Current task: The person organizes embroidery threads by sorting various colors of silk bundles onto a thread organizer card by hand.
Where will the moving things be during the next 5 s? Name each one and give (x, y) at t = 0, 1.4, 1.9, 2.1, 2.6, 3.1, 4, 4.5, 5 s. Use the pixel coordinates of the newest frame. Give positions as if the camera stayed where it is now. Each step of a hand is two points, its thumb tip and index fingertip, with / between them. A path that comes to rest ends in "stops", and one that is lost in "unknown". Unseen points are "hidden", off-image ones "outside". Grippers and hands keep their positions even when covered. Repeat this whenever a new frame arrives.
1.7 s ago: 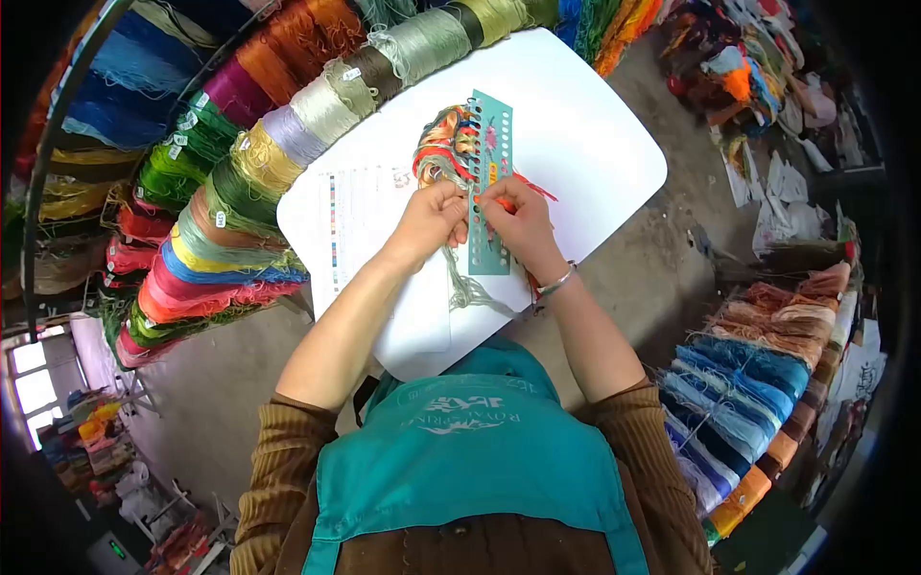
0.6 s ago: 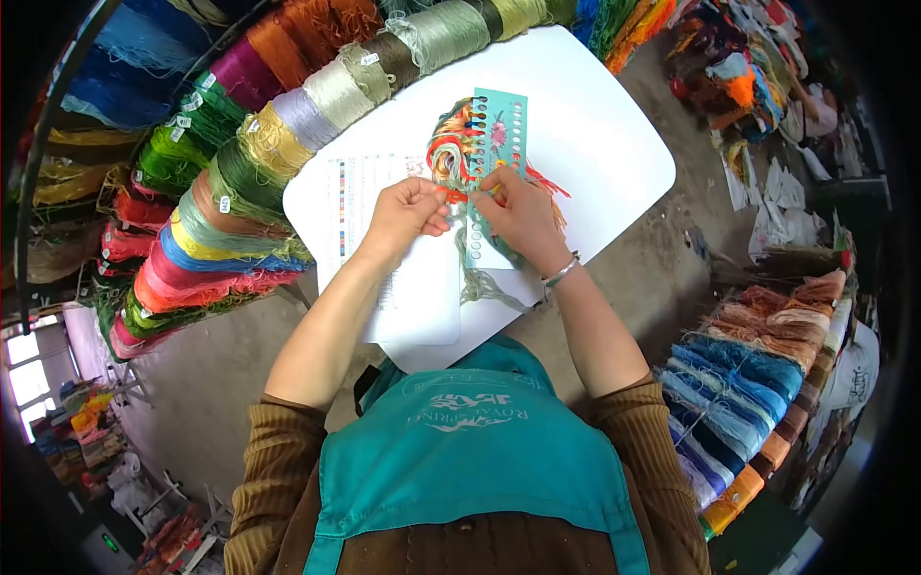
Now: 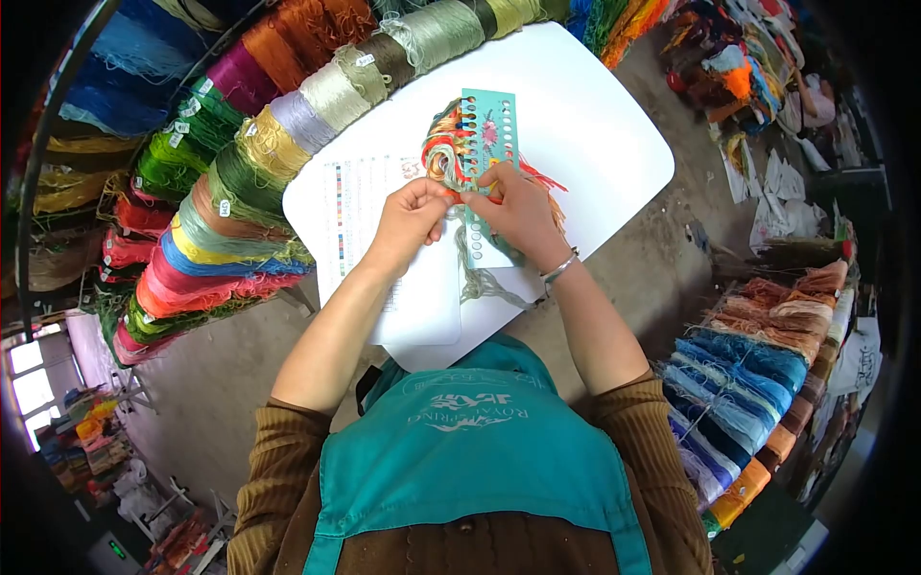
teal thread organizer card: (491, 175) (488, 174) (461, 189) (451, 195) (481, 180) (518, 186) (505, 192) stops
red-orange thread bundle: (458, 197) (340, 224) (332, 241) (336, 243) (335, 249) (346, 266) (357, 256) stops
left hand: (448, 195)/(449, 202) (191, 252)/(203, 253) (412, 210)/(413, 206) (423, 201)/(425, 209) (436, 196)/(430, 201) (472, 214)/(473, 211) (473, 205)/(472, 205) (471, 206)/(469, 214) (412, 192)/(410, 187)
right hand: (469, 201)/(487, 190) (481, 200)/(487, 184) (488, 168)/(499, 154) (469, 189)/(476, 176) (499, 172)/(498, 172) (532, 173)/(525, 169) (491, 215)/(493, 210) (494, 214)/(494, 200) (470, 217)/(478, 187)

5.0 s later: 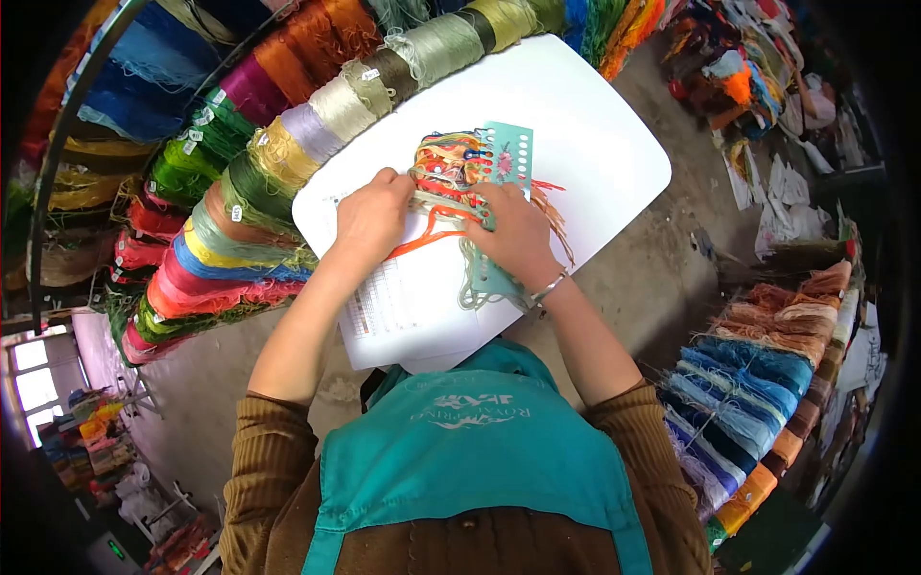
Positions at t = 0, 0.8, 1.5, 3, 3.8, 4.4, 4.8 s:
teal thread organizer card: (502, 194) (518, 148) outside (557, 160) (565, 116) stops
printed color chart sheet: (400, 280) (400, 280) (380, 276) (393, 259) (506, 209) (519, 206) (525, 210)
red-orange thread bundle: (414, 243) (380, 242) (537, 93) (506, 173) (541, 160) (549, 152) (549, 152)
left hand: (416, 200)/(413, 195) (468, 251)/(466, 242) (439, 305)/(427, 268) (384, 283)/(372, 252) (507, 252)/(481, 226) (530, 242)/(504, 226) (533, 242)/(507, 226)
right hand: (471, 223)/(479, 194) (543, 150)/(536, 137) unknown

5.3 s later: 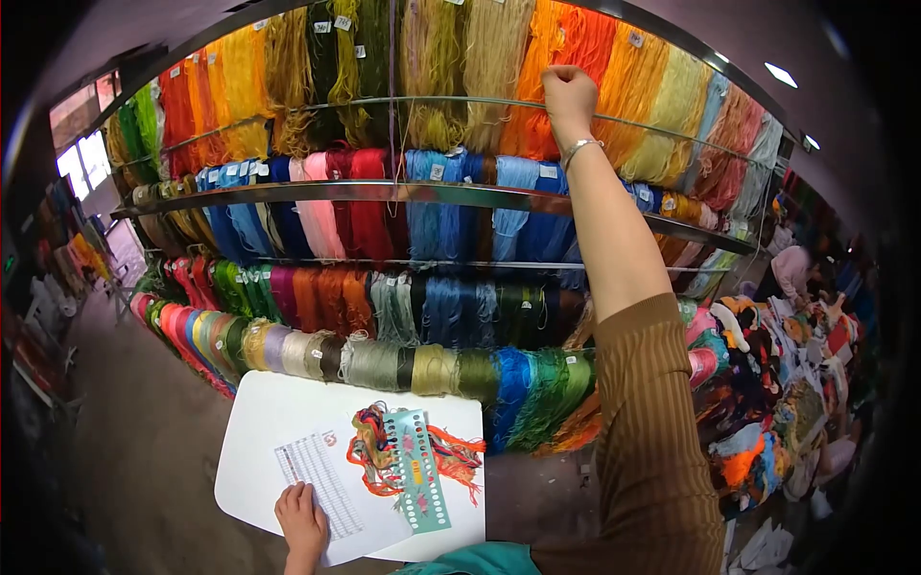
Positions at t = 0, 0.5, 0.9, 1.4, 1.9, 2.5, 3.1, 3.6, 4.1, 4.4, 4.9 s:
golden yellow thread strand: (547, 69) (552, 83) (546, 186) (504, 358) (456, 493) (415, 514) (430, 492) (431, 492) (418, 496) (410, 486) (363, 494)
right hand: (545, 71)/(548, 73) (562, 75)/(560, 73) (545, 247)/(541, 243) (564, 549)/(569, 547) (469, 501)/(464, 489) (413, 523)/(407, 507) (416, 493)/(417, 492) (420, 493)/(420, 490) (408, 500)/(412, 488) (407, 490)/(408, 484) (410, 492)/(410, 481)

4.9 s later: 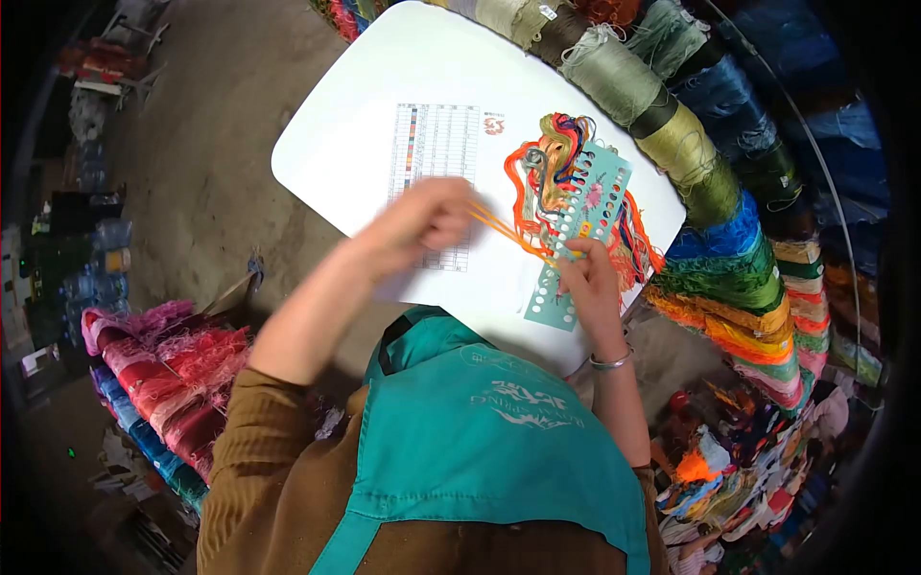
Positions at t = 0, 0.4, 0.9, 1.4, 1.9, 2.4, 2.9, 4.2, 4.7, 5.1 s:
teal thread organizer card: (581, 233) (581, 235) (579, 234) (715, 189) (614, 202) (620, 236) stops
printed color chart sheet: (443, 194) (443, 194) (442, 193) (444, 199) (456, 227) (533, 293) (524, 294) (556, 301) stops
red-orange thread bundle: (518, 201) (518, 201) (518, 201) (562, 161) (559, 233) hidden hidden hidden hidden hidden
golden yellow thread strand: (508, 233) (426, 144) (426, 148) (430, 116) (434, 101) (447, 108) (459, 115) stops
peach thread bundle: hidden hidden hidden hidden hidden hidden hidden hidden (711, 375) (806, 454)
left hand: (466, 191)/(449, 206) (286, 70)/(293, 58) (402, 199)/(414, 170) (405, 203)/(414, 173) (418, 236)/(427, 205) (475, 312)/(484, 282) (477, 311)/(479, 287) (515, 280)/(499, 248) (550, 257)/(548, 226) (599, 255)/(616, 230)
right hand: (560, 263)/(568, 248) (565, 263)/(572, 249) (586, 249)/(616, 227) (738, 207)/(740, 200) (638, 200)/(641, 185) (754, 310)/(751, 299) unknown

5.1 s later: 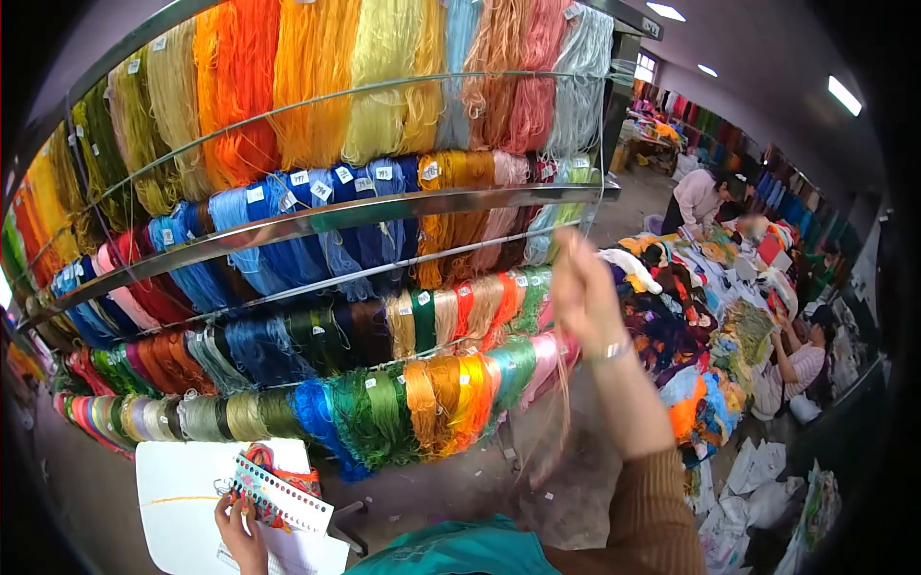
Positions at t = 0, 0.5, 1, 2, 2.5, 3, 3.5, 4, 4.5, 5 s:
peach thread bundle: (561, 388) (503, 60) (534, 107) outside outside outside outside stops
left hand: (246, 520)/(239, 503) (254, 550)/(241, 538) (259, 549)/(245, 536) outside/(304, 568) outside outside outside stops
right hand: (571, 246)/(556, 238) (495, 49)/(509, 50) (526, 46)/(527, 50) (511, 568)/(509, 570) outside outside outside stops

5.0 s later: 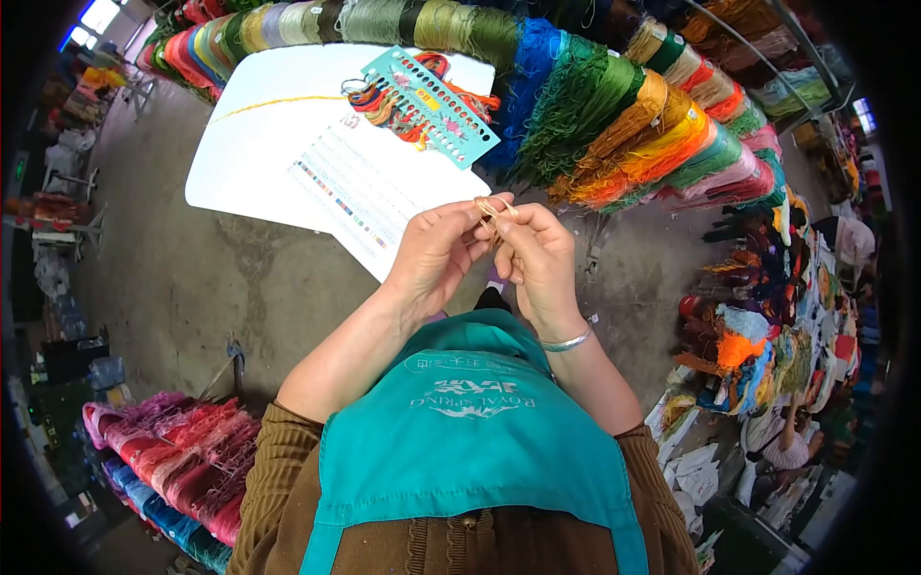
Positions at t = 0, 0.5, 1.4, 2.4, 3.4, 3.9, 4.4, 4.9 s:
peach thread bundle: (492, 213) (492, 209) (493, 206) (490, 203) (492, 205) (499, 204) (539, 168) (607, 100)
left hand: (475, 206)/(500, 206) (481, 213)/(498, 202) (476, 208)/(492, 200) (478, 201)/(495, 194) (481, 208)/(497, 199) (486, 210)/(500, 202) (505, 173)/(523, 171) (603, 104)/(592, 114)
right hand: (506, 220)/(500, 224) (497, 222)/(497, 224) (505, 216)/(501, 216) (503, 214)/(499, 217) (504, 215)/(501, 219) (511, 214)/(509, 216) (543, 184)/(547, 191) (621, 106)/(620, 116)

